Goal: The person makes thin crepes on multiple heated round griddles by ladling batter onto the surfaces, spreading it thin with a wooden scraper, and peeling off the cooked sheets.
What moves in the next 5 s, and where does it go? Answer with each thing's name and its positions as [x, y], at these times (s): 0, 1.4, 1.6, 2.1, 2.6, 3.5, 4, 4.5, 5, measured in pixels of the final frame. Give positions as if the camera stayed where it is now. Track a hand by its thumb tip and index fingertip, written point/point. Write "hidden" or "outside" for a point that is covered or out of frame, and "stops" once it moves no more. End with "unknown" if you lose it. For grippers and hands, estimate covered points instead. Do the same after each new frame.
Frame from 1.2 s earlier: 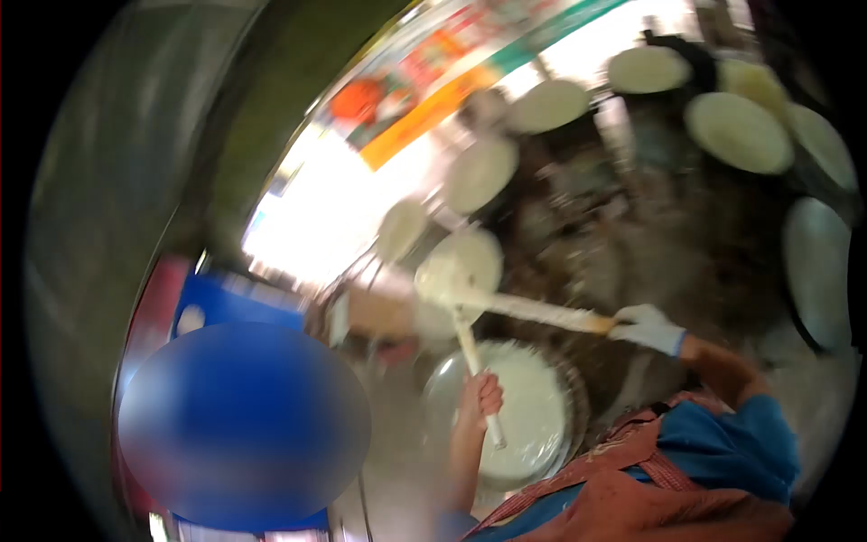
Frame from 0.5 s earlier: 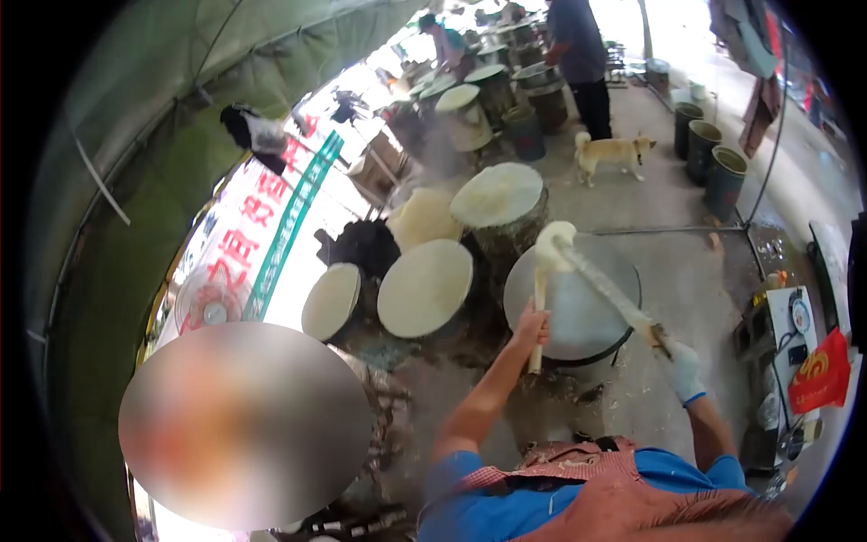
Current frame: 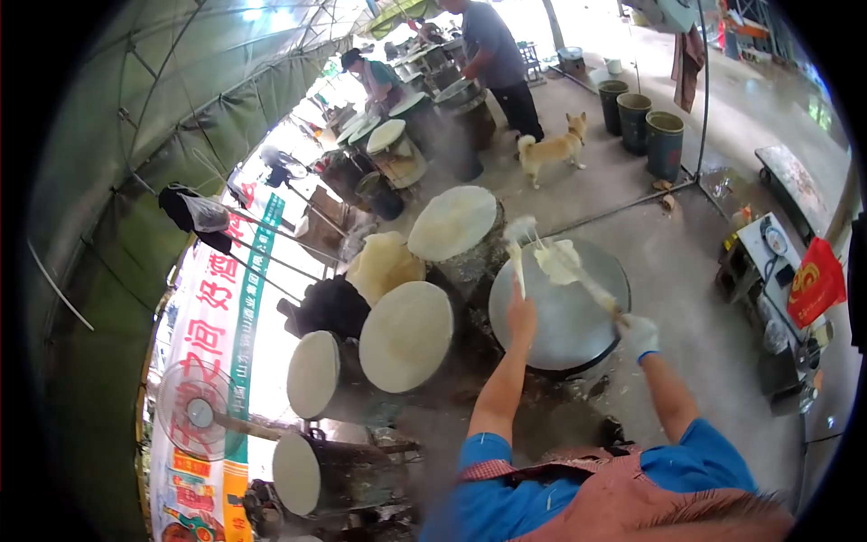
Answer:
metal ladle with wooden handle: [518, 267] [489, 406] [488, 419] [486, 442] [486, 454] [488, 463] [475, 478] [459, 506] [482, 490]
long flat wooden scraper: [593, 289] [590, 293] [573, 289] [563, 303] [562, 282] [561, 295] [652, 331] [611, 371] [580, 359]
left hand: [526, 298]/[511, 274] [506, 437]/[489, 416] [509, 450]/[489, 435] [512, 467]/[489, 456] [518, 473]/[493, 466] [524, 487]/[496, 478] [498, 509]/[478, 496] [472, 539]/[473, 528] [494, 529]/[497, 509]
right hand: [622, 322]/[625, 319] [615, 296]/[618, 304] [602, 294]/[608, 304] [609, 293]/[612, 300] [600, 275]/[601, 278] [606, 273]/[604, 275] [707, 347]/[700, 342] [625, 416]/[626, 407] [612, 387]/[614, 381]

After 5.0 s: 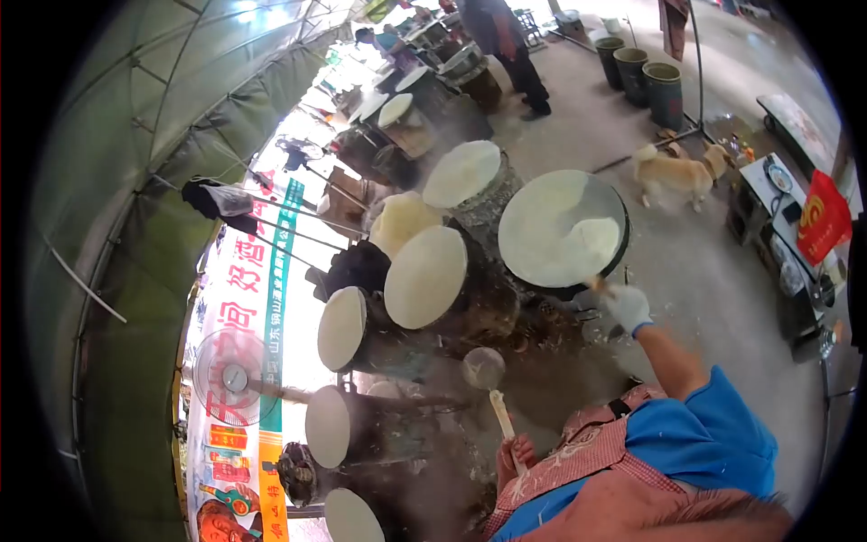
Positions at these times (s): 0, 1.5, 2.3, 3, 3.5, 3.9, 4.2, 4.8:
metal ladle with wooden handle: [499, 404] [516, 373] [505, 315] [499, 327] [438, 359] [398, 399] [365, 402] [364, 401]
long flat wooden scraper: [580, 268] [614, 195] [609, 223] [535, 284] [457, 277] [384, 294] [360, 340] [348, 361]
left hand: [511, 445]/[514, 426] [523, 402]/[522, 408] [508, 329]/[505, 340] [501, 343]/[506, 334] [440, 376]/[446, 364] [404, 405]/[406, 413] [371, 411]/[370, 418] [366, 409]/[367, 413]
right hand: [614, 293]/[616, 290] [631, 234]/[628, 239] [639, 240]/[641, 240] [594, 308]/[593, 299] [503, 290]/[507, 290] [409, 291]/[417, 287] [381, 326]/[383, 320] [351, 320]/[347, 320]

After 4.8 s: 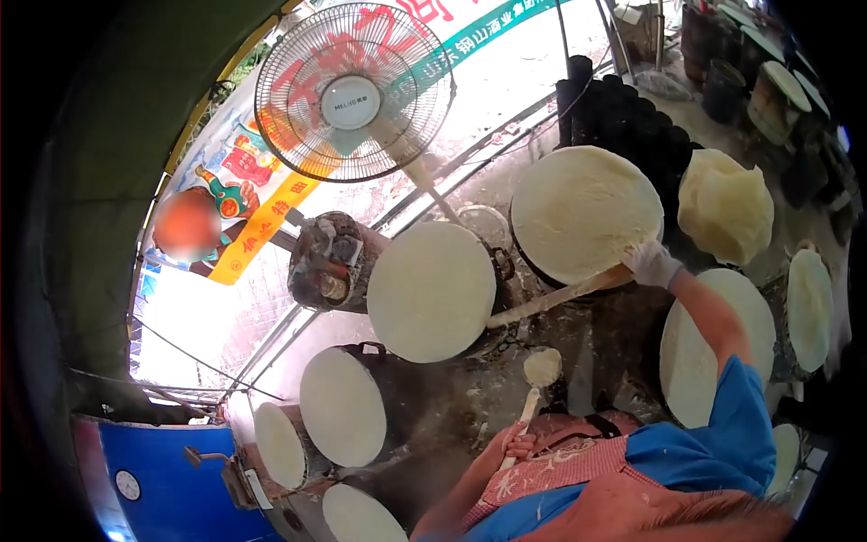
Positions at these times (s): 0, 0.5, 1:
metal ladle with wooden handle: [531, 404] [532, 382] [618, 399]
long flat wooden scraper: [562, 295] [607, 35] hidden
thin round cooked crepe: [587, 215] [596, 108] [825, 237]
left hand: [522, 419]/[520, 434] [523, 402]/[512, 415] [639, 354]/[633, 364]
right hand: [632, 268]/[628, 258] [652, 87]/[654, 88] [846, 292]/[845, 291]

